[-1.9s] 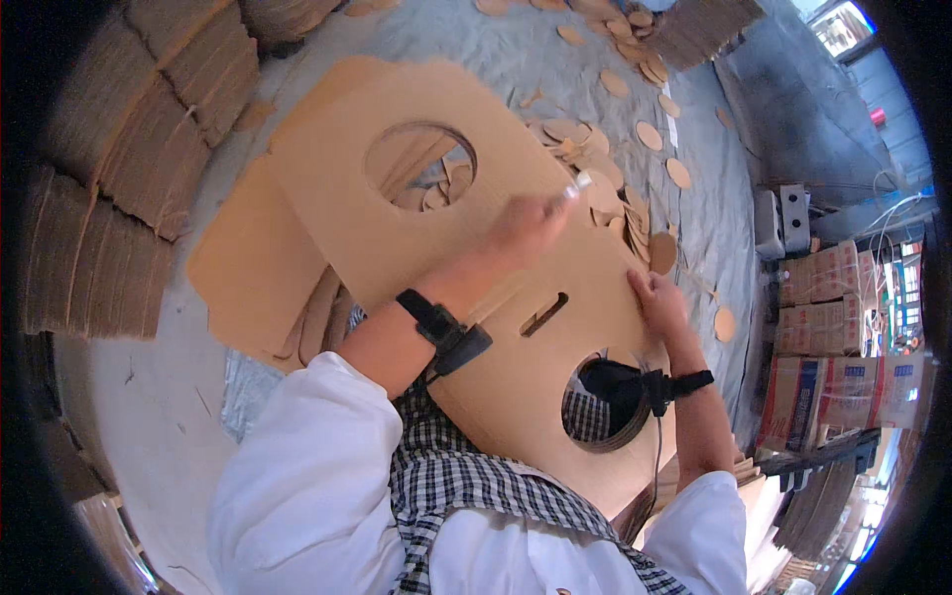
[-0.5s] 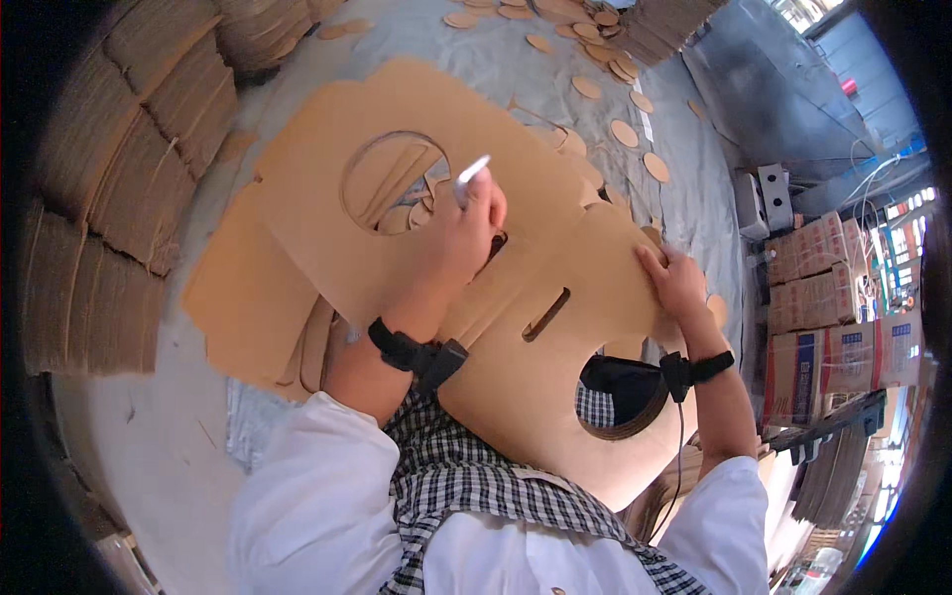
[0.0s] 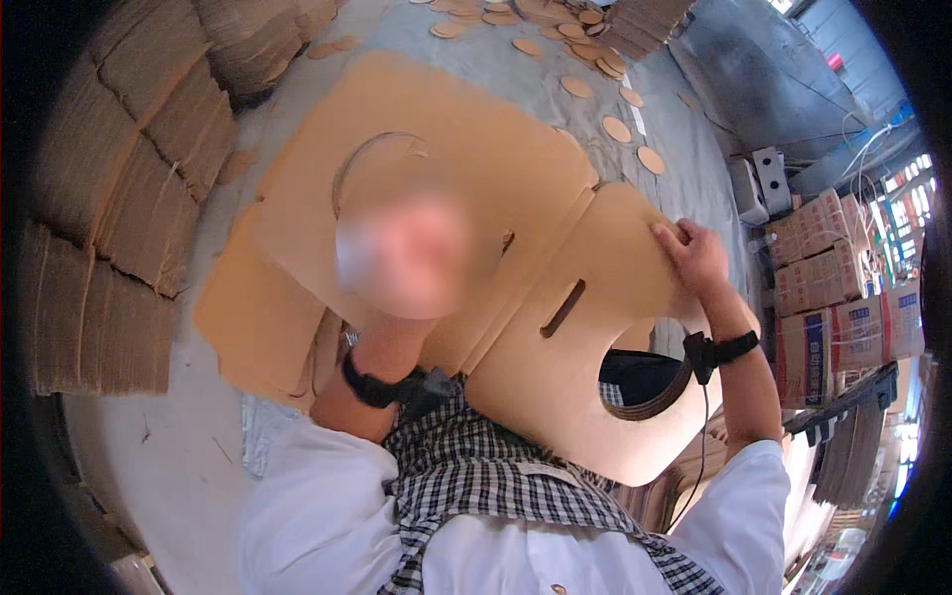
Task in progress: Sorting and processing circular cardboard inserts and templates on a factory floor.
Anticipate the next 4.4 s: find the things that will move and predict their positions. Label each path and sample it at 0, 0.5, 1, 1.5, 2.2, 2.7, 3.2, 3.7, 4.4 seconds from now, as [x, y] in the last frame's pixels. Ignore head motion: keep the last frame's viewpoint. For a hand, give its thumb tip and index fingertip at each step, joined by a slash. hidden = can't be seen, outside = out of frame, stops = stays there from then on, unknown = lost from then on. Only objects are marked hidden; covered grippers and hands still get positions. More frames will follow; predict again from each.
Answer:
small metal punch tool: [447, 216] [433, 256] [428, 284] hidden hidden hidden [490, 196] [347, 317] [252, 413]
bundle of die-cut cardboard templates: [528, 283] [554, 348] [558, 358] [585, 285] [812, 334] [836, 507] [806, 478] stops
bundle of die-cut cardboard templates: [253, 312] [253, 312] [253, 312] [253, 312] [253, 312] [253, 312] [253, 312] [253, 312] [325, 193]
left hand: [384, 216]/[431, 252] [473, 283]/[455, 251] [474, 311]/[449, 275] [465, 251]/[445, 248] [777, 145]/[757, 120] [741, 299]/[746, 287] [482, 208]/[466, 223] [275, 392]/[274, 402] [266, 402]/[268, 411]
right hand: [657, 231]/[674, 240] [730, 224]/[745, 264] [630, 252]/[645, 236] [809, 206]/[798, 216] [709, 515]/[710, 493] [692, 558]/[689, 546] [690, 488]/[683, 478] [537, 192]/[534, 200] [440, 148]/[454, 137]

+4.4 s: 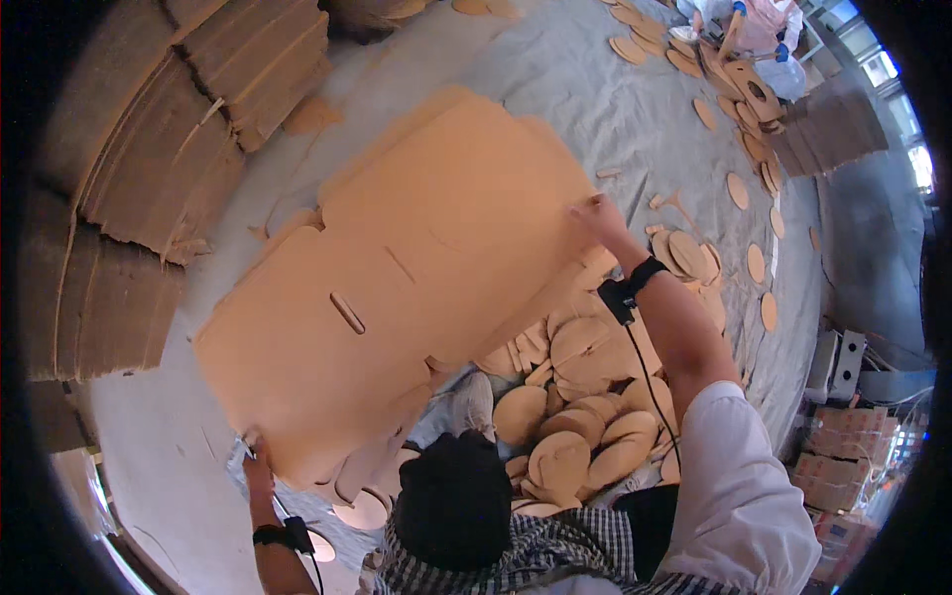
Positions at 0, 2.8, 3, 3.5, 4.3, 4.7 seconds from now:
small metal punch tool: [244, 442] [683, 386] outside hidden hidden hidden
bundle of die-cut cardboard templates: [390, 290] outside outside outside [593, 576] [665, 518]
left hand: [261, 438]/[262, 440] [680, 416]/[623, 385] outside/[666, 560] [657, 546]/[620, 541] [791, 552]/[745, 548] unknown
right hand: [576, 212]/[598, 201] [724, 501]/[728, 489] [721, 505]/[718, 492] [708, 495]/[707, 485] [710, 532]/[721, 521] [711, 514]/[729, 495]

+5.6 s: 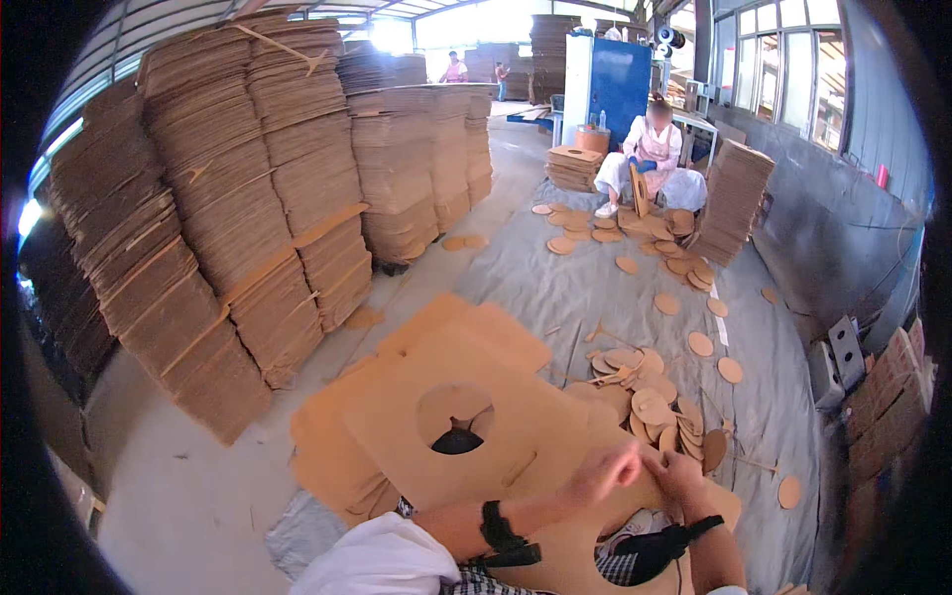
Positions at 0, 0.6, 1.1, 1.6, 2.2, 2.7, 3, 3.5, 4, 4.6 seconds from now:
small metal punch tool: hidden hidden [567, 467] [532, 434] [499, 400] [478, 432] [439, 454] [430, 451] [480, 403] [590, 370]
bundle of die-cut cardboard templates: [543, 476] [537, 488] [548, 484] [542, 472] [552, 480] [559, 502] [549, 518] [554, 530] [559, 487] [619, 458]
left hand: [631, 449]/[620, 482] [572, 411]/[568, 451] [561, 410]/[551, 452] [567, 458]/[562, 490] [509, 409]/[515, 440] [505, 451]/[488, 439] [483, 477]/[484, 454] [462, 477]/[467, 455] [513, 428]/[507, 421] [607, 390]/[603, 383]
right hand: [647, 463]/[666, 467] [651, 448]/[668, 455] [657, 446]/[673, 456] [657, 441]/[675, 453] [666, 437]/[682, 449] [728, 428]/[739, 448] [620, 504]/[613, 509] [625, 523]/[610, 521] [866, 457]/[850, 461] outside

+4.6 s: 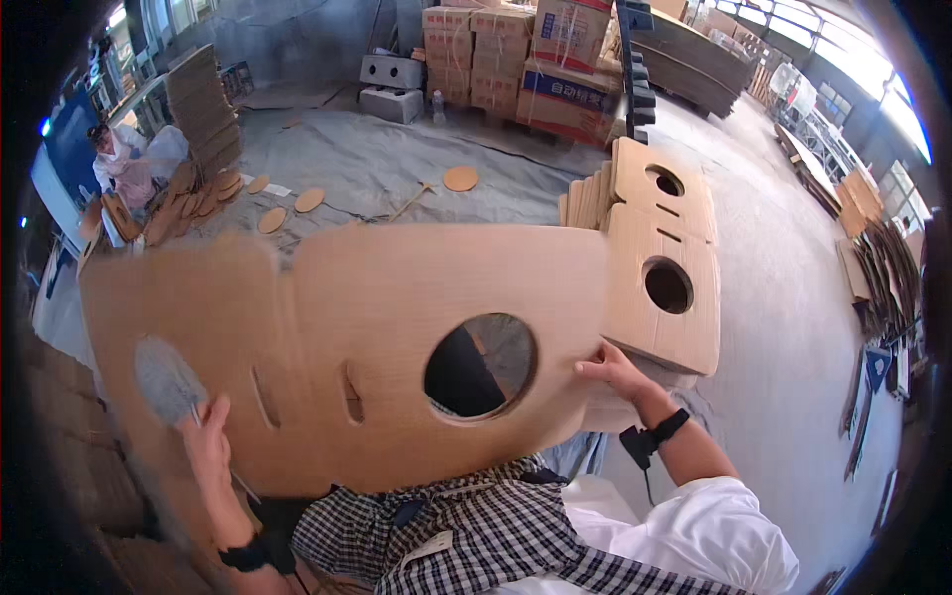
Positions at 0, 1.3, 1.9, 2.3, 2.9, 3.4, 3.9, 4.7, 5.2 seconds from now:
small metal punch tool: [196, 415] [210, 524] hidden hidden outside outside hidden hidden hidden
bundle of die-cut cardboard templates: [309, 390] [639, 218] stops
bundle of die-cut cardboard templates: outside outside outside [194, 579] outside outside outside [301, 456] [238, 400]
left hand: [219, 403]/[214, 402] [206, 513]/[208, 515] outside outside outside outside unknown
right hand: [578, 370]/[572, 345] [627, 306]/[619, 308] [252, 385]/[260, 383] [221, 403]/[224, 409] [194, 411]/[195, 423] [188, 465]/[190, 476] [180, 484]/[184, 494] [318, 327]/[318, 306] [334, 320]/[344, 299]

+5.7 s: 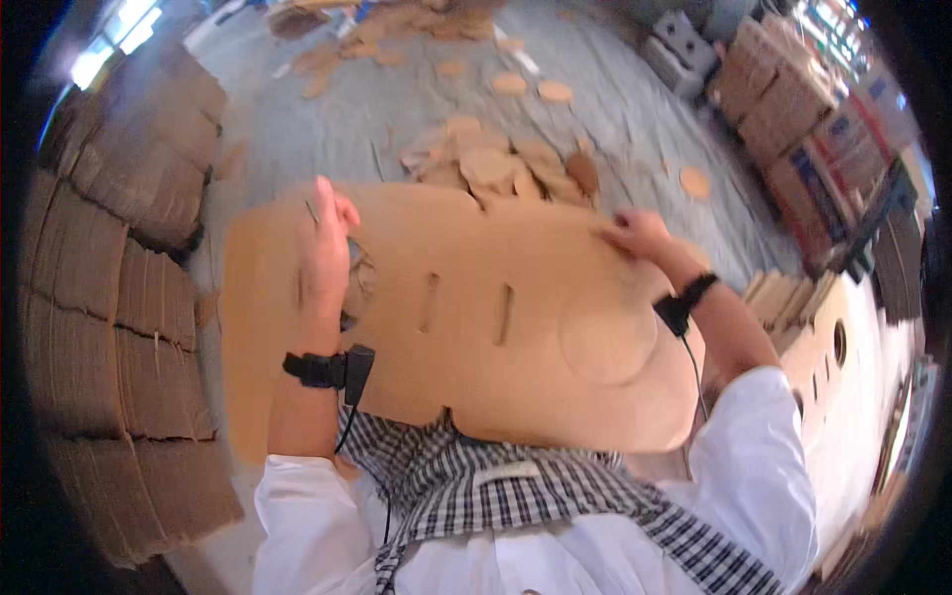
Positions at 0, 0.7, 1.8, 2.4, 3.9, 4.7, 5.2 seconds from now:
small metal punch tool: [312, 214] [581, 330] hidden hidden [269, 362] [341, 495] [340, 522]
bundle of die-cut cardboard templates: [469, 308] [426, 349] [464, 335] [459, 344] [787, 394] hidden hidden
bundle of die-cut cardboard templates: [250, 342] [250, 342] [250, 342] [250, 342] [250, 342] [257, 308] [257, 315]
left hand: [323, 194]/[358, 239] [587, 320]/[576, 362] [279, 303]/[342, 344] [372, 290]/[399, 332] [279, 353]/[280, 362] [335, 483]/[341, 497] [335, 510]/[338, 521]
right hand: [597, 234]/[622, 241] [546, 226]/[573, 217] [583, 231]/[611, 229] [573, 223]/[604, 221] [810, 304]/[824, 295] [325, 218]/[329, 201] [346, 211]/[354, 198]

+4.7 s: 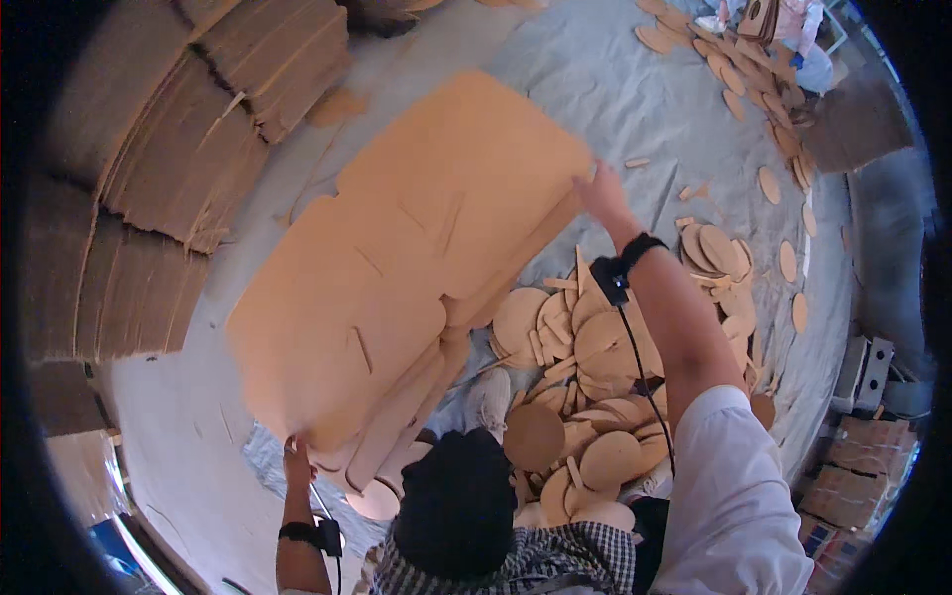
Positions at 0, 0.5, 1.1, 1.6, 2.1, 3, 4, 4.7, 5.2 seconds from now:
small metal punch tool: [292, 443] [269, 460] hidden hidden [392, 310] [347, 483] hidden hidden hidden
bundle of die-cut cardboard templates: [394, 260] [391, 282] [362, 367] outside hidden outside hidden hidden hidden
left hand: [297, 434]/[289, 437] [274, 449]/[266, 452] [141, 383]/[166, 368] [62, 344]/[90, 295] [430, 333]/[405, 281] [370, 492]/[347, 457] [689, 579]/outside unknown
right hand: [573, 180]/[593, 164] [607, 211]/[622, 199] [741, 182]/[694, 173] unknown

